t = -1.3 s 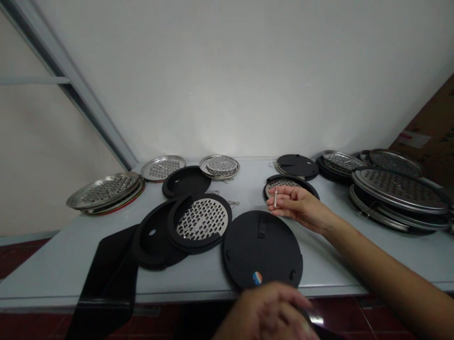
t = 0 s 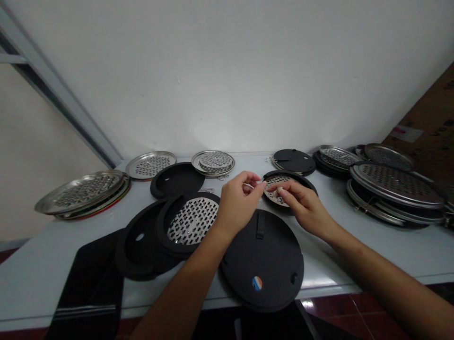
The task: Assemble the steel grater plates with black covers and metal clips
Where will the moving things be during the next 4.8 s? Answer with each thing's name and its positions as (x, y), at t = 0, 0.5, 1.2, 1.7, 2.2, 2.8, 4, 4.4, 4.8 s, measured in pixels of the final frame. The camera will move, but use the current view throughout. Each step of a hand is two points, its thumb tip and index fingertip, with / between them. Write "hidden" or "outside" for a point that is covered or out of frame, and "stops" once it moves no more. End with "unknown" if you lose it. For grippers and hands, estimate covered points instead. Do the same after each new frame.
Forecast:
black-backed grater assembly with sticker: (263, 262) (263, 262) (263, 262) (263, 262) (263, 262) (263, 262) (277, 266) (332, 277) (344, 250)
metal clip: (255, 187) (267, 208) (264, 202) (263, 208) (261, 211) (264, 211) (276, 215) (328, 227) (324, 206)
left hand: (270, 188)/(266, 189) (269, 206)/(266, 217) (258, 198)/(259, 208) (262, 222)/(263, 209) (268, 229)/(259, 206) (265, 227)/(260, 205) (265, 225)/(254, 213) (322, 233)/(306, 213) (331, 202)/(318, 195)
right hand: (277, 192)/(272, 199) (269, 208)/(268, 203) (268, 206)/(267, 209) (264, 211)/(264, 217) (265, 210)/(267, 217) (266, 211)/(265, 216) (281, 226)/(278, 220) (341, 325)/(324, 289) (378, 287)/(354, 262)

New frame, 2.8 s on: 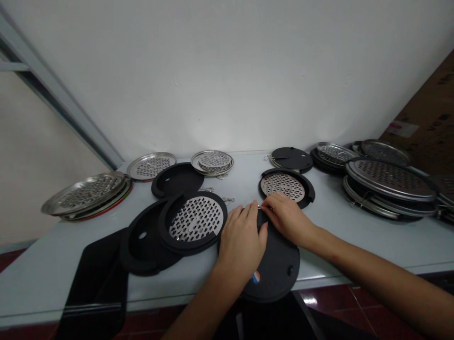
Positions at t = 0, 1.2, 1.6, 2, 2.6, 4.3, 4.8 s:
black-backed grater assembly with sticker: (268, 257) (270, 260) (323, 267) (336, 243) (325, 210) (324, 202) (324, 202)
metal clip: (260, 208) (270, 213) (320, 223) (317, 204) (313, 183) hidden hidden
small grater in black cover: (287, 187) (287, 187) (287, 187) (278, 184) (253, 180) stops
flat perforated steel disc: (283, 187) (283, 187) (283, 187) (275, 183) (246, 185) (264, 239) (264, 239)
left hand: (262, 223)/(257, 203) (262, 221)/(252, 211) (317, 227)/(302, 209) (327, 198)/(315, 192) (265, 200)/(272, 184) (207, 167)/(199, 162) (201, 165)/(197, 163)
right hand: (263, 208)/(262, 213) (278, 222)/(275, 217) (335, 314)/(319, 281) (372, 278)/(349, 254) (354, 236)/(336, 215) (295, 167)/(295, 166) (293, 170)/(292, 169)

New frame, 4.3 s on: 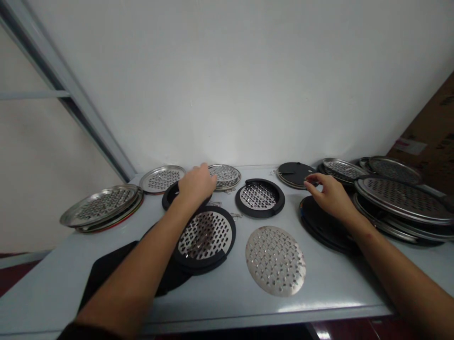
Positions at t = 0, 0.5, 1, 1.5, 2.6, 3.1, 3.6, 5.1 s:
flat perforated steel disc: (275, 260) (275, 260) (275, 260) (275, 260) (275, 260) (275, 260) (275, 260) (300, 274)
rimmed steel grater plate: (224, 177) (220, 177) (215, 177) (250, 243) (183, 195) (191, 194) stops
small perforated steel disc: (226, 173) (226, 173) (219, 173) (260, 236) (189, 190) (198, 190) stops
plain steel tray: hidden (230, 179) (230, 179) (230, 179) (230, 179) (232, 177) (232, 173) outside
left hand: (217, 182)/(210, 177) (210, 179)/(206, 177) (196, 176)/(198, 173) (225, 218)/(228, 211) (166, 195)/(167, 192) (217, 172)/(214, 169) (221, 166)/(219, 164) outside/(211, 314)
right hand: (304, 185)/(304, 183) (302, 187)/(301, 186) (282, 225)/(276, 212) (278, 271)/(261, 228) (279, 241)/(279, 229) (284, 237)/(281, 234) (283, 234)/(280, 238) (327, 312)/(300, 287)

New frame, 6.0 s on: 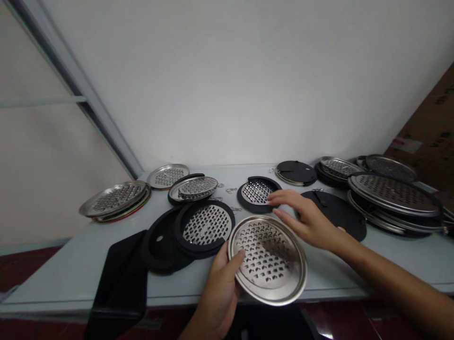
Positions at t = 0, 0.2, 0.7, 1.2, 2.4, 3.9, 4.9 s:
flat perforated steel disc: (265, 255) (264, 258) (266, 262) (264, 264) (267, 264) stops
rimmed steel grater plate: (192, 190) (192, 190) (192, 190) (192, 190) (192, 190) (192, 190) (226, 192)
small perforated steel disc: (198, 186) (198, 186) (194, 188) (195, 188) (197, 186) (207, 175) hidden
plain steel tray: (268, 261) (267, 263) (269, 268) (267, 269) (272, 268) (275, 266) (275, 266)
left hand: (247, 249)/(242, 233) (247, 250)/(243, 234) (250, 255)/(244, 235) (248, 257)/(241, 235) (248, 259)/(239, 237) (255, 277)/(245, 239) (208, 185)/(206, 182)
right hand: (273, 215)/(264, 207) (224, 189)/(221, 185) (204, 189)/(203, 190) (204, 192)/(198, 186) (199, 189)/(195, 188) (211, 174)/(210, 172) (224, 182)/(220, 181)

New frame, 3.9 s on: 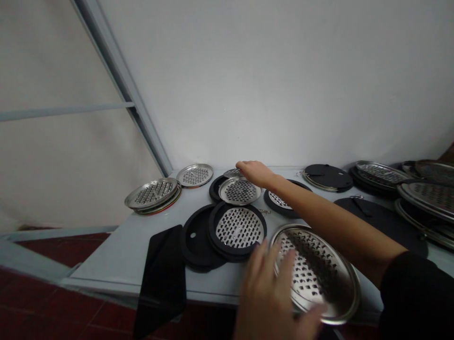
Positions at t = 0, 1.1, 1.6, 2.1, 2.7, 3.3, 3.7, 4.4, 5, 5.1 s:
rimmed steel grater plate: (240, 191) (250, 191) (251, 185) (247, 169) (329, 247) (313, 272) (316, 260) (295, 212) (291, 194) (299, 188)
small perforated steel disc: (236, 173) hidden (265, 174) (271, 174) stops
plain steel tray: (315, 274) (315, 274) (315, 274) (315, 274) (315, 274) (323, 316) (322, 301) (294, 214) (293, 197) (300, 191)
left hand: (302, 280)/(286, 238) (235, 182)/(233, 180) (233, 179)/(231, 178) (228, 177)/(221, 179) (298, 253)/(305, 270) (302, 273)/(279, 247) (297, 245)/(283, 234) (299, 222)/(285, 208) (280, 174)/(280, 179) (272, 168)/(271, 179)
right hand: (241, 171)/(239, 170) (254, 180)/(249, 179) (272, 170)/(268, 170) (270, 174)/(266, 152) (339, 215)/(340, 228) (317, 233)/(313, 231) (331, 231)/(326, 224) (314, 191)/(308, 191) (313, 188)/(303, 186) (318, 184)/(311, 181)

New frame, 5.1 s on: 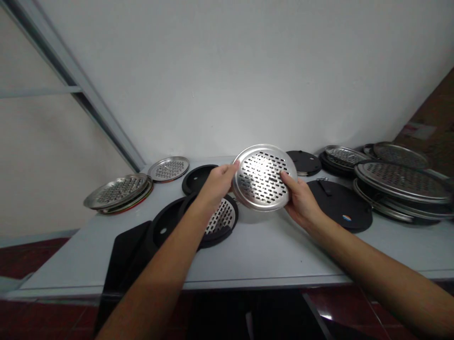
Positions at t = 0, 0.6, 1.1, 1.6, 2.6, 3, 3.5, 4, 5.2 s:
rimmed steel grater plate: (265, 177) (280, 171) (266, 202) (280, 183) (269, 203) (261, 220) (249, 235) (248, 220) (191, 254)
plain steel tray: (265, 179) (279, 174) (267, 205) (279, 186) (270, 206) (262, 223) (251, 238) (250, 223) (193, 257)
black plastic cover: (199, 179) (201, 158) (245, 216) (258, 193) (165, 195) stops
large black plastic cover: (167, 230) (167, 230) (167, 230) (164, 217) (241, 227) (231, 229) (220, 245) (227, 238) (179, 268)
large grater in black cover: (215, 218) (215, 218) (215, 218) (207, 210) (194, 194) stops
left hand: (237, 159)/(238, 169) (191, 149)/(184, 150) (226, 200)/(226, 191) (196, 236)/(191, 219) (221, 209)/(228, 204) (226, 220)/(220, 210) (221, 240)/(214, 225) (212, 223)/(201, 212) (157, 254)/(149, 246)
right hand: (280, 172)/(276, 169) (294, 164)/(289, 161) (273, 182)/(271, 180) (290, 167)/(286, 166) (277, 179)/(275, 179) (262, 193)/(264, 192) (252, 204)/(252, 204) (259, 195)/(255, 192) (240, 202)/(241, 198)

